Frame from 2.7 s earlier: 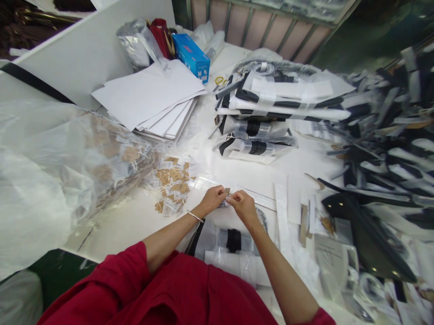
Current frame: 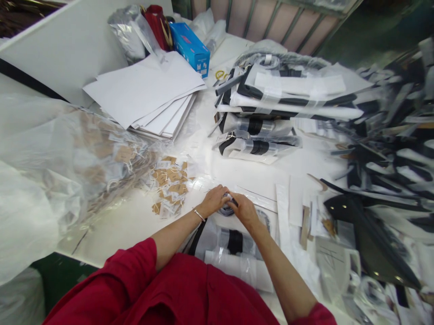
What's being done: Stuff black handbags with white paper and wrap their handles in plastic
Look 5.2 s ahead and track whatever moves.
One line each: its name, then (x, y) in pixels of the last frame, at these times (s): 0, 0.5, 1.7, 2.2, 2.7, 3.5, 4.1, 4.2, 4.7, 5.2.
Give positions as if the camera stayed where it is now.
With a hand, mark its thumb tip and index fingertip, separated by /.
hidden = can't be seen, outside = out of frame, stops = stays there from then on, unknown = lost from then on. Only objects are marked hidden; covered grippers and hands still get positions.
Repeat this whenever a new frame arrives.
right hand: (229, 201)/(227, 193) (229, 200)/(228, 195) (248, 213)/(246, 211) (379, 321)/(369, 312) (370, 316)/(367, 316) unknown

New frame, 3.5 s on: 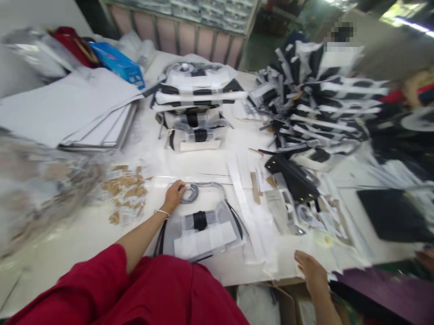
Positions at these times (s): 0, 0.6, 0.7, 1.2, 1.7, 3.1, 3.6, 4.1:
black handbag wrapped in plastic and white paper: (200, 228) (195, 231) (195, 230) (195, 231) (196, 231) (199, 230) (199, 216) (199, 197)
left hand: (186, 189)/(186, 188) (185, 190)/(187, 191) (185, 190)/(187, 191) (185, 190)/(187, 191) (184, 191)/(186, 190) (166, 205)/(165, 203) (186, 192)/(188, 182) (178, 145)/(179, 138)

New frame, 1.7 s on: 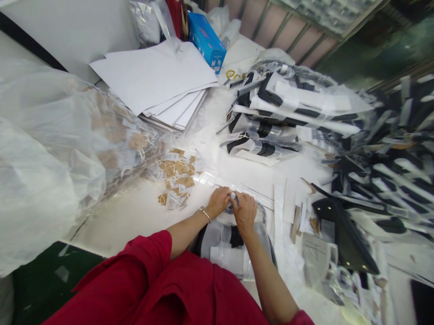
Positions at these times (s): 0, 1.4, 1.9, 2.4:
black handbag wrapped in plastic and white paper: (233, 245) (236, 246) (235, 229) (272, 232)
left hand: (228, 197)/(230, 197) (210, 205)/(208, 201) (230, 199)/(233, 189) (267, 166)/(271, 158)
right hand: (233, 199)/(235, 195) (263, 224)/(265, 216) (286, 242)/(293, 231) (281, 222)/(277, 211)

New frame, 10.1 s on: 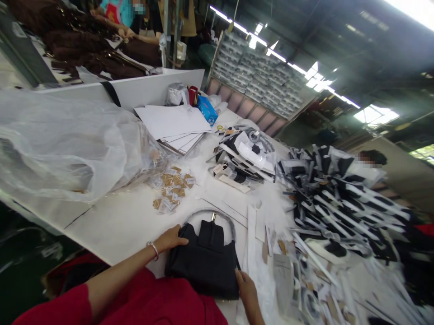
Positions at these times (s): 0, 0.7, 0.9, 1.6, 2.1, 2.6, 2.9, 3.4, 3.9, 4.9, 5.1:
black handbag with gold clasp: (203, 262) (204, 254) (206, 256) (209, 253) (212, 212) (208, 216) (218, 215) (223, 219) stops
left hand: (186, 241)/(182, 233) (191, 225)/(191, 212) (192, 223)/(193, 214) (207, 211)/(205, 212) (197, 213)/(196, 202) (204, 229)/(191, 224) (220, 257)/(207, 261) (220, 260)/(212, 259) (222, 258)/(212, 257) (210, 255)/(203, 251) (202, 266)/(193, 266)
right hand: (235, 269)/(234, 274) (230, 214)/(228, 212) (225, 228)/(225, 221) (225, 239)/(226, 228) (232, 234)/(242, 221) (212, 235)/(223, 219) (221, 236)/(227, 222) outside outside unknown

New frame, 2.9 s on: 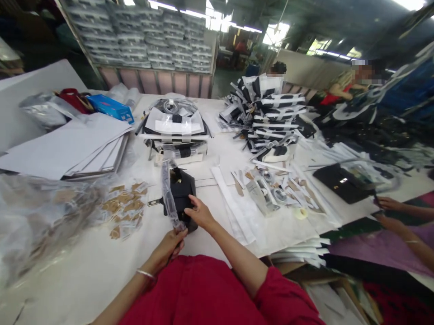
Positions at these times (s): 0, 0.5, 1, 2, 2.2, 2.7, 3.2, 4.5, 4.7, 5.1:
clear plastic sleeve: hidden hidden hidden hidden (264, 233) (200, 243) (190, 257) (160, 279) (157, 282) (167, 276)
left hand: (188, 228)/(185, 238) (192, 228)/(191, 232) (193, 226)/(190, 231) (183, 232)/(182, 233) (181, 245)/(178, 251) (202, 233)/(202, 230) (184, 250)/(183, 252) (156, 272)/(155, 276) (158, 272)/(158, 276) (160, 257)/(166, 261)
right hand: (185, 211)/(188, 196) (286, 215)/(285, 219) (299, 213)/(299, 212) unknown

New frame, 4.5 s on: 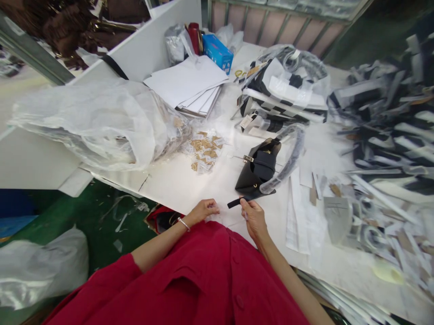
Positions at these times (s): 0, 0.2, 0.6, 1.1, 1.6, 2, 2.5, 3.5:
clear plastic sleeve: (221, 218) (220, 218) (231, 221) (242, 210) (250, 200) (245, 209) (245, 204) (255, 211)
left hand: (221, 211)/(216, 212) (224, 213)/(220, 214) (233, 205)/(231, 209) (245, 203)/(238, 204) (258, 183)/(252, 187) (254, 195)/(248, 195) (251, 189)/(245, 194) (249, 196)/(252, 197)
right hand: (242, 200)/(241, 201) (238, 200)/(237, 200) (238, 202)/(237, 201) (252, 197)/(253, 202) (254, 193)/(254, 199) (257, 194)/(255, 198) (257, 193)/(254, 196) (255, 191)/(254, 196)

